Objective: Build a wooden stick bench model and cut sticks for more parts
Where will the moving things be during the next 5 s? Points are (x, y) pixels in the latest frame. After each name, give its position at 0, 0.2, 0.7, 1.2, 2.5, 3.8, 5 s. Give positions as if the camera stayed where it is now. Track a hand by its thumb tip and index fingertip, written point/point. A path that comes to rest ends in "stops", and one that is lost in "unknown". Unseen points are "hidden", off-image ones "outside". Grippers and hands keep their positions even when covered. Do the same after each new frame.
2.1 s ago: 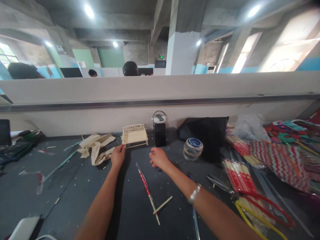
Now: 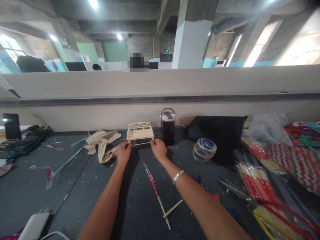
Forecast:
wooden stick bench model: (141, 133) (141, 143) (147, 160) (145, 160) (144, 161) (142, 160) (140, 162)
left hand: (130, 144)/(131, 144) (129, 145)/(130, 147) (150, 166)/(151, 160) (158, 162)/(161, 156) (158, 161)/(161, 159) (125, 163)/(128, 161) (152, 163)/(159, 162)
right hand: (153, 141)/(153, 144) (158, 142)/(156, 145) (165, 161)/(161, 159) (164, 162)/(160, 155) (163, 162)/(158, 156) (158, 164)/(155, 161) (158, 165)/(154, 160)

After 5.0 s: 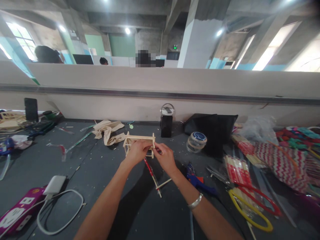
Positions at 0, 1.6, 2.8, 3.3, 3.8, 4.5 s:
left hand: (150, 147)/(155, 146) (148, 147)/(154, 147) (123, 142)/(127, 139) (124, 143)/(127, 140) unknown

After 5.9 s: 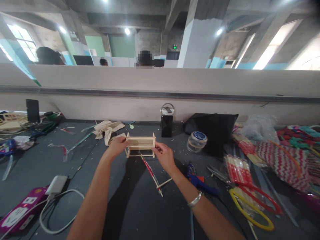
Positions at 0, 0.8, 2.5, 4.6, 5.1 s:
wooden stick bench model: (141, 145) (141, 144) (151, 138) (144, 122) (145, 123)
left hand: (129, 142)/(127, 146) (128, 135)/(131, 137) (142, 150)/(138, 140) (138, 130)/(136, 129) (133, 137)/(131, 143)
right hand: (153, 148)/(151, 145) (159, 144)/(157, 141) (165, 150)/(160, 142) (179, 184)/(172, 175) unknown

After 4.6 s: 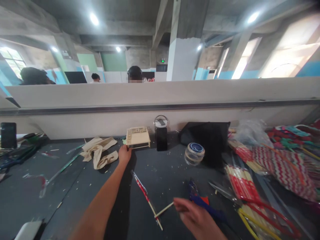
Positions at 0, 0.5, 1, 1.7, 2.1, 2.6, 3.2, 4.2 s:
long wooden stick: (150, 205) (150, 205) (150, 205) (156, 216) outside (173, 194) (159, 188) (161, 197)
red and clear chopstick wrapper: (142, 188) (142, 188) (142, 188) outside outside (65, 231) stops
left hand: (131, 146)/(129, 144) (126, 157)/(124, 164) (154, 220)/(161, 208) (153, 223)/(159, 222) outside (113, 194)/(114, 185) (141, 191)/(144, 189) (151, 201)/(153, 199)

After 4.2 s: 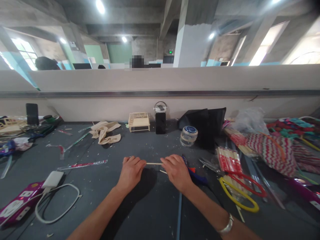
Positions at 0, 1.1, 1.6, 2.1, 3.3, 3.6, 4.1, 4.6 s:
long wooden stick: (154, 163) (147, 158) (142, 155) (153, 160) (152, 165) stops
short wooden stick: (164, 172) (164, 172) (166, 172) (155, 171) (155, 168) (131, 134) (130, 125) (131, 126)
left hand: (145, 164)/(147, 164) (129, 153)/(130, 154) (131, 155)/(130, 157) (139, 162)/(141, 162) (150, 169)/(151, 170) (131, 137)/(132, 138) (130, 129)/(128, 129) (131, 130)/(129, 129)
right hand: (163, 165)/(160, 161) (164, 164)/(163, 160) (162, 169)/(163, 172) (163, 169)/(162, 169) (160, 168)/(161, 170) (158, 174)/(159, 176) (156, 180)/(158, 181) (156, 181)/(157, 182)

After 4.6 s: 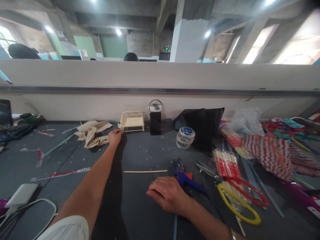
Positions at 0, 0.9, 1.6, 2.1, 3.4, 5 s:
short wooden stick: (122, 127) (141, 163) (157, 187) (149, 177) (149, 175) (143, 180)
blue hot glue gun: (187, 180) (187, 180) (187, 180) (187, 180) (240, 105) (197, 134)
left hand: (123, 131)/(121, 129) (146, 168)/(147, 169) (156, 195)/(157, 197) (149, 183)/(151, 185) (149, 183)/(149, 185) (145, 188)/(147, 186)
right hand: (148, 194)/(151, 195) (160, 171)/(157, 169) (157, 183)/(156, 185) (225, 202)/(220, 196) (248, 111)/(242, 107) (235, 195)/(222, 179)

